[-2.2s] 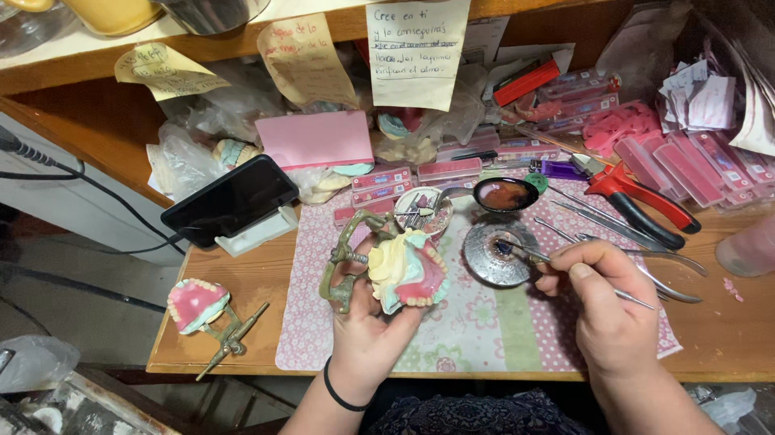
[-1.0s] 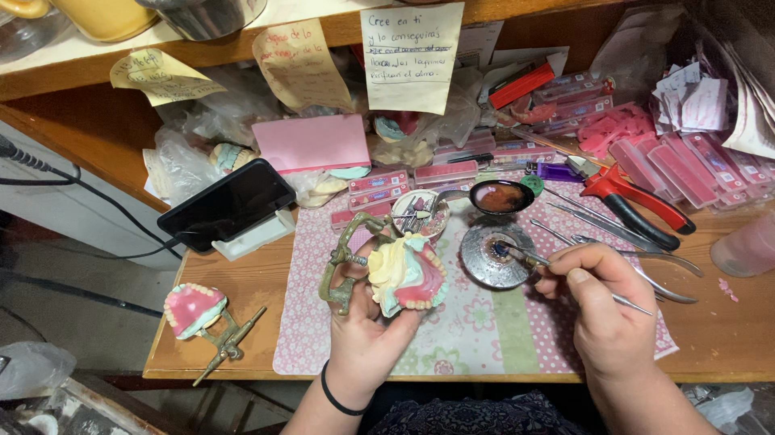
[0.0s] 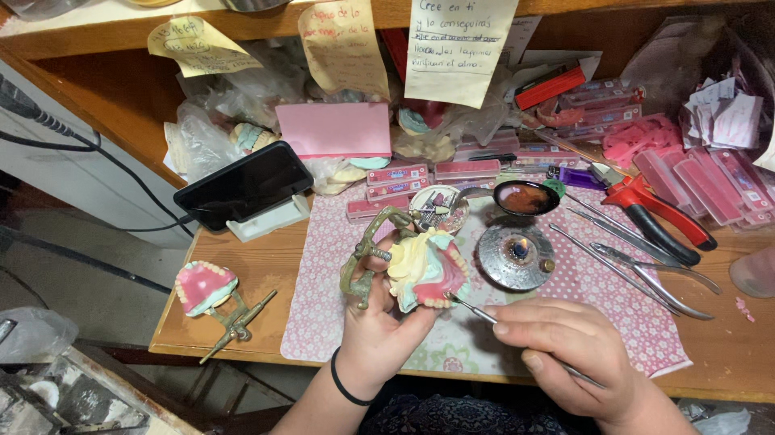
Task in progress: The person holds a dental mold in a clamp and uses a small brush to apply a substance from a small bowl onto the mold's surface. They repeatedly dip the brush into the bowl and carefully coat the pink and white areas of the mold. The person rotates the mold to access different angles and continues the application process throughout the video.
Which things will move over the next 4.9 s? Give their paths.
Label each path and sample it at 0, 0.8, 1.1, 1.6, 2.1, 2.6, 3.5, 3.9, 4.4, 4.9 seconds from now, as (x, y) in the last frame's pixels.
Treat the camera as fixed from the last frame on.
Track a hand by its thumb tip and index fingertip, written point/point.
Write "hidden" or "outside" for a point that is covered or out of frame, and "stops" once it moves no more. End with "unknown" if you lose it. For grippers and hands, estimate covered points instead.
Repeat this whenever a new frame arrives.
lower denture cast on brass articulator frame: (412, 268) (410, 269) (415, 270) (415, 269) (424, 270) (432, 271) (422, 265) (418, 265) (414, 271) (414, 272)
short metal wax tool with dark tip: (521, 338) (517, 330) (504, 335) (510, 323) (510, 323) (514, 331) (535, 330) (530, 331) (509, 346) (504, 346)
left hand: (440, 299)/(405, 251) (442, 301)/(398, 249) (442, 305)/(395, 259) (444, 306)/(392, 267) (447, 306)/(389, 255) (445, 308)/(408, 260) (436, 308)/(393, 248) (438, 306)/(386, 248) (441, 299)/(398, 237) (445, 308)/(394, 244)
right hand: (530, 356)/(498, 332) (526, 351)/(502, 332) (514, 370)/(486, 338) (519, 348)/(497, 328) (517, 344)/(495, 327) (521, 348)/(500, 331) (535, 340)/(515, 334) (534, 346)/(515, 337) (515, 370)/(497, 350) (500, 370)/(488, 350)

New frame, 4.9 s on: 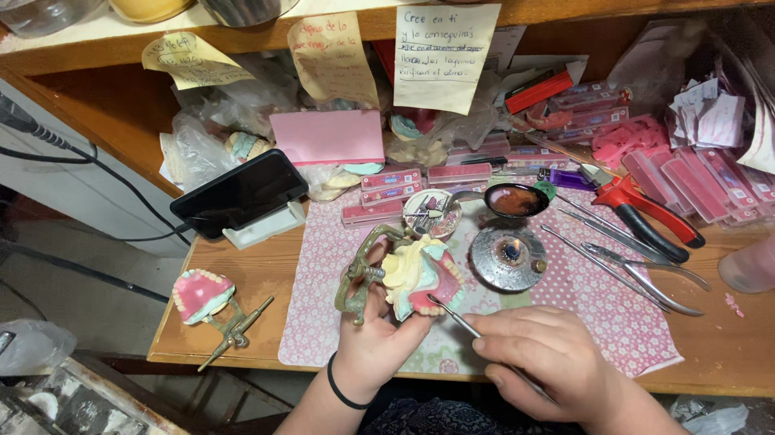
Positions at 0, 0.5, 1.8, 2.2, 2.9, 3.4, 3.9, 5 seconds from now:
lower denture cast on brass articulator frame: (406, 275) (404, 275) (404, 281) (402, 282) (403, 280) (402, 278) (400, 274) (326, 287)
short metal wax tool with dark tip: (493, 346) (494, 349) (564, 301) (528, 319) (520, 314) (516, 328) (618, 250) (576, 275)
left hand: (437, 310)/(385, 248) (435, 308)/(383, 252) (435, 317)/(367, 262) (435, 315)/(366, 262) (433, 318)/(365, 258) (433, 314)/(365, 256) (437, 307)/(371, 242) (354, 328)/(287, 257)
right hand: (489, 369)/(478, 350) (494, 373)/(483, 353) (580, 314)/(553, 299) (542, 336)/(515, 316) (529, 334)/(507, 310) (524, 351)/(497, 321) (609, 243)/(589, 232) (594, 291)/(582, 278)

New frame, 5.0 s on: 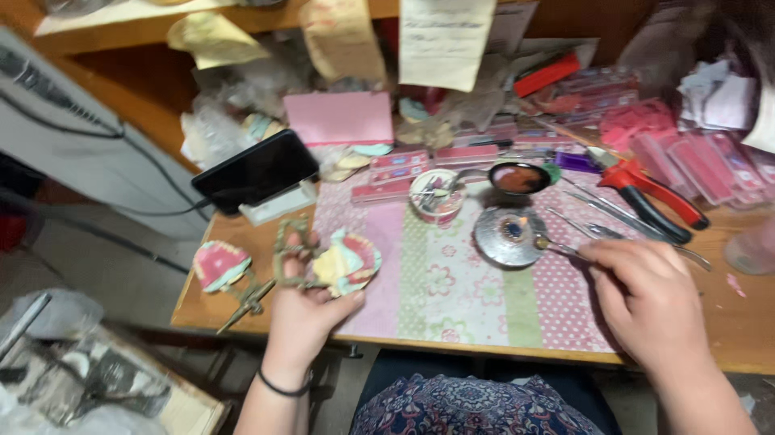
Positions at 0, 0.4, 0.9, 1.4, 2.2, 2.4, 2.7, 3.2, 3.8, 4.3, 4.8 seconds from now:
lower denture cast on brass articulator frame: (335, 261) (348, 254) (325, 260) (325, 261) (327, 276) (338, 287) (391, 344) (418, 339) (418, 321) (389, 307) (411, 282)
upper denture cast on brass hinge arm: (225, 271) (225, 271) (225, 271) (217, 269) (209, 263) (177, 268) (259, 235) (359, 242) (339, 248) (377, 275) (396, 253)
left hand: (360, 299)/(299, 232) (362, 294)/(330, 237) (308, 310)/(262, 254) (233, 287)/(203, 260) (229, 270)/(199, 245) (201, 266)/(196, 242) (298, 237)/(294, 203) (386, 258)/(396, 221) (368, 246)/(361, 218) (372, 251)/(379, 230) (421, 307)/(373, 226)
right hand: (595, 267)/(584, 255) (478, 333)/(468, 295) (435, 304)/(427, 269) (382, 269)/(382, 223) (337, 236)/(339, 250) (344, 245)/(353, 261) (397, 237)/(396, 280) (444, 248)/(403, 260) (438, 250)/(406, 250) (418, 314)/(399, 264) (429, 298)/(438, 265)

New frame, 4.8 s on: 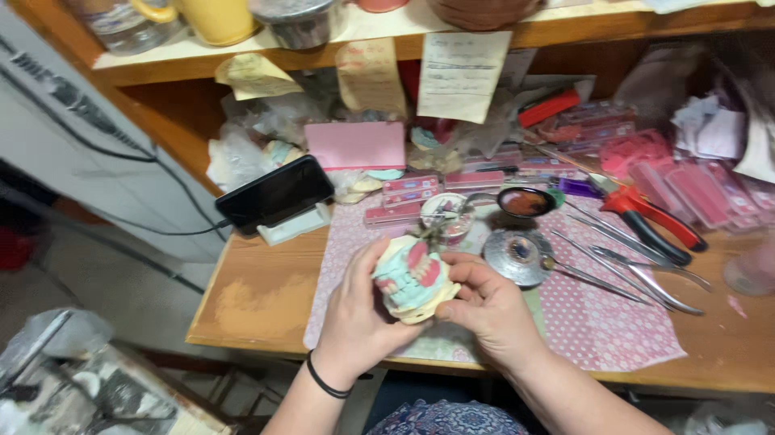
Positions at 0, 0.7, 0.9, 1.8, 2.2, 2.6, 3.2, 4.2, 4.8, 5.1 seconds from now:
lower denture cast on brass articulator frame: (423, 295) (443, 308) (436, 308) (435, 313) (442, 317) (448, 320) (454, 315) (426, 319) (438, 316) (432, 320)
upper denture cast on brass hinge arm: (407, 268) (426, 277) (420, 279) (424, 283) (428, 289) (428, 292) (438, 287) (406, 292) (417, 290) (414, 293)
long double-ended metal wax carver: (605, 266) (605, 266) (605, 266) (605, 266) (605, 266) (605, 266) (605, 266) (584, 252) (645, 259) (552, 290)
translucent torch bottle with brass nozzle: (751, 271) outside outside (494, 321) (503, 313) (529, 307) (752, 244) (703, 267) stops
left hand: (432, 319)/(386, 243) (433, 300)/(405, 249) (414, 293)/(395, 255) (437, 326)/(405, 260) (450, 335)/(411, 267) (455, 351)/(416, 268) (474, 341)/(413, 260) (429, 367)/(395, 268) (435, 364)/(406, 268) (430, 367)/(405, 269)
right hand: (439, 311)/(446, 280) (751, 257)/outside (740, 257)/outside (481, 357)/(495, 299) (486, 345)/(501, 294) (516, 335)/(538, 281) (747, 251)/(762, 221) (619, 274)/(625, 274) (640, 254)/(629, 261) (482, 298)/(494, 290)

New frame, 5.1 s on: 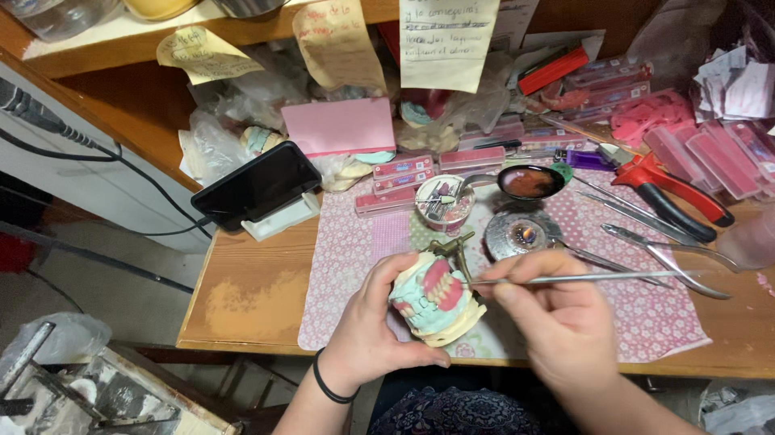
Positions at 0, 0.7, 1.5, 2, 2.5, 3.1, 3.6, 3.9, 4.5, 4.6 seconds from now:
long double-ended metal wax carver: (581, 278) (561, 281) (559, 274) (555, 269) (555, 264) (552, 262) (558, 267) (598, 246) (656, 128) (649, 120)
right hand: (502, 290)/(515, 281) (477, 290)/(490, 281) (476, 287)/(487, 283) (474, 289)/(483, 286) (477, 283)/(489, 276) (475, 283)/(485, 276) (478, 281)/(487, 278) (512, 268)/(528, 259) (584, 166)/(588, 164) (592, 166)/(592, 162)

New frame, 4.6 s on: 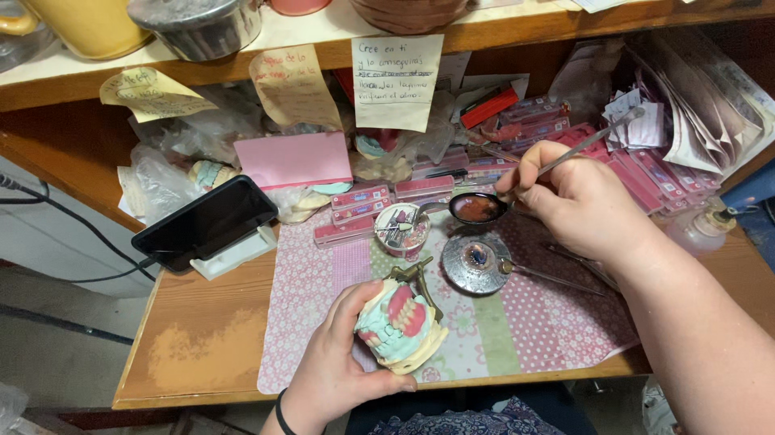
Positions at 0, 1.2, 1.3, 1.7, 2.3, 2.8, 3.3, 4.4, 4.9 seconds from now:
lower denture cast on brass articulator frame: (412, 337) (400, 347) stops
long double-ended metal wax carver: (572, 152) (513, 316) (513, 318) (509, 307) (514, 322) (510, 306) (510, 289) (508, 314) (510, 321)
right hand: (530, 192)/(530, 188) (433, 325)/(439, 321) (431, 327)/(437, 322) (432, 322)/(439, 320) (436, 324)/(437, 329) (433, 322)/(437, 319) (437, 316)/(443, 312) (426, 329)/(433, 327) (427, 334)/(428, 331)

